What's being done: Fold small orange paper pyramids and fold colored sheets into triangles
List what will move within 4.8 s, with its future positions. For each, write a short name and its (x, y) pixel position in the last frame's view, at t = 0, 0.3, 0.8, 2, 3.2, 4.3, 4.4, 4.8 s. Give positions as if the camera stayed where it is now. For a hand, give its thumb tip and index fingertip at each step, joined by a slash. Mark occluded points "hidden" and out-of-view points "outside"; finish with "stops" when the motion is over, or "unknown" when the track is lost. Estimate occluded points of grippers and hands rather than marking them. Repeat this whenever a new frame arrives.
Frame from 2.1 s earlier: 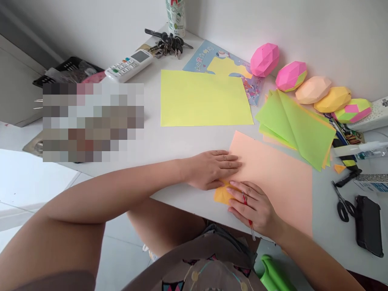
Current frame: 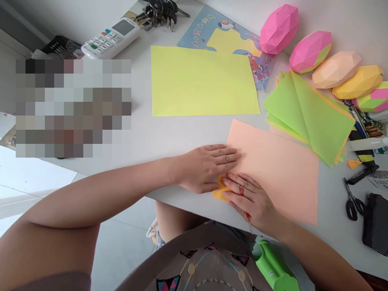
left hand: (221, 187)/(239, 162) (221, 186)/(239, 162) (221, 185)/(238, 162) (216, 187)/(234, 164) (217, 187)/(218, 175) stops

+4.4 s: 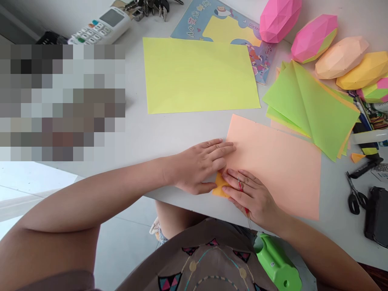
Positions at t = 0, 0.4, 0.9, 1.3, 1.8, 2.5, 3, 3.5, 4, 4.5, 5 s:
small orange paper piece: (221, 185) (221, 185) (221, 185) (220, 186) (220, 185) (220, 185) (225, 193) (236, 188) stops
thin red pen: (244, 200) (244, 200) (244, 200) (244, 200) (244, 201) (244, 200) (244, 202) (265, 199) (280, 224) (267, 225) (265, 225)
left hand: (218, 184)/(217, 173) (218, 184)/(217, 173) (218, 184)/(217, 173) (217, 184)/(217, 173) (217, 186)/(216, 173) (219, 187)/(220, 172) (227, 190)/(223, 196) (220, 194)/(220, 200) (227, 198)/(238, 200) stops
right hand: (231, 195)/(221, 188) (232, 195)/(221, 189) (231, 194)/(221, 189) (232, 194)/(221, 189) (234, 194)/(221, 190) (234, 194)/(221, 190) (232, 195)/(222, 190) (249, 189)/(243, 189) (262, 209)/(251, 208) (248, 209)/(252, 217) (245, 210)/(252, 217)

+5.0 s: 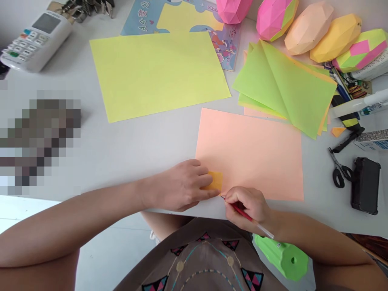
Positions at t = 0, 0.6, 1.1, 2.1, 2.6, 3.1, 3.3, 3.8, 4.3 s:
small orange paper piece: (214, 181) (214, 182) (214, 181) (211, 185) (214, 183) (222, 167) stops
thin red pen: (245, 215) (245, 216) (245, 215) (261, 183) (245, 210) (258, 190) (254, 194) (250, 168) (244, 168)
left hand: (205, 193)/(218, 194) (204, 192)/(218, 193) (204, 192)/(218, 194) (199, 186)/(215, 184) (197, 182)/(222, 169) (205, 169)/(226, 157) (213, 160)/(230, 155) (223, 140)/(237, 140) (219, 141)/(236, 141)
right hand: (226, 203)/(231, 209) (225, 204)/(231, 210) (226, 204)/(232, 211) (242, 178)/(246, 183) (232, 201)/(221, 200) (248, 180)/(239, 170) (245, 181)/(237, 171) (229, 170)/(238, 155) (231, 166)/(234, 158)

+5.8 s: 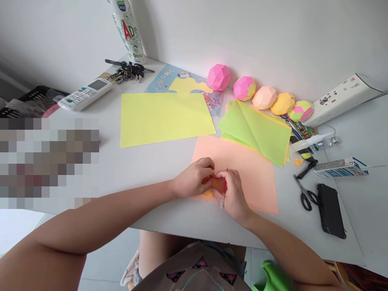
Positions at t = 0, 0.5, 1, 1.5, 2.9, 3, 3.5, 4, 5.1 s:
small orange paper piece: (208, 192) (204, 185) (222, 195) (220, 195) stops
thin red pen: (225, 188) (224, 188) (247, 195) (243, 199) (236, 200) stops
left hand: (211, 178)/(213, 183) (179, 151)/(174, 158) (207, 177)/(211, 183) (214, 184)/(208, 188) (215, 193)/(210, 199) stops
right hand: (215, 188)/(216, 179) (216, 187)/(216, 183) (231, 191)/(236, 193) (232, 193)/(234, 196) (224, 192)/(226, 197) stops

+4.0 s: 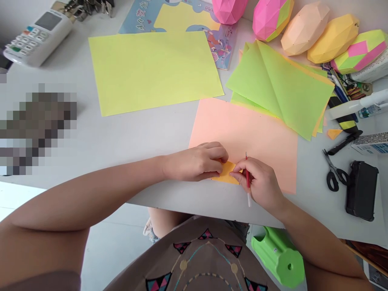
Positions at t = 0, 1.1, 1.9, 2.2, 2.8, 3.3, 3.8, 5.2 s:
thin red pen: (248, 179) (248, 180) (248, 180) (248, 180) (247, 179) (247, 180) (263, 178) (264, 203)
left hand: (221, 172)/(217, 178) (221, 171)/(217, 177) (220, 172)/(219, 181) (218, 172)/(224, 184) (214, 171)/(229, 184) (215, 172)/(232, 185) (214, 174)/(234, 185) (219, 179)/(238, 184)
right hand: (235, 170)/(237, 176) (234, 170)/(237, 176) (235, 170)/(238, 176) (237, 170)/(239, 177) (237, 170)/(238, 178) (238, 170)/(237, 177) (247, 175)/(248, 175) (247, 190)/(251, 197)

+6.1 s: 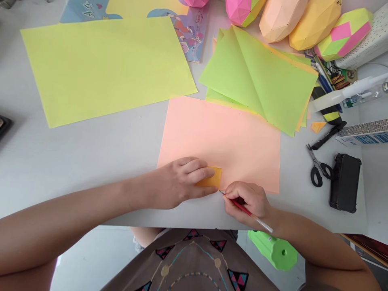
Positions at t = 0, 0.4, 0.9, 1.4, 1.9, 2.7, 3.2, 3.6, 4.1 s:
small orange paper piece: (210, 178) (206, 181) (206, 183) (265, 165) (267, 167) (242, 156) (240, 146) stops
thin red pen: (244, 209) (260, 177) (234, 181) (292, 168) (287, 160) (250, 171) (256, 165) stops
large peach paper sheet: (219, 143) (219, 143) (219, 143) (216, 147) (186, 172) (176, 171) stops
left hand: (195, 186)/(216, 190) (195, 165)/(209, 172) (193, 150)/(198, 146) (197, 164)/(206, 153) (156, 193)/(178, 184) (219, 175)/(241, 160) (219, 177)/(242, 159) (220, 178)/(246, 157) (222, 173)/(242, 156)
right hand: (226, 198)/(231, 205) (244, 168)/(242, 175) (215, 182)/(218, 174) (274, 170)/(277, 161) (275, 163)/(276, 155) (254, 170)/(240, 167) (258, 163)/(242, 155) (260, 161)/(245, 154) (259, 160)/(245, 156)

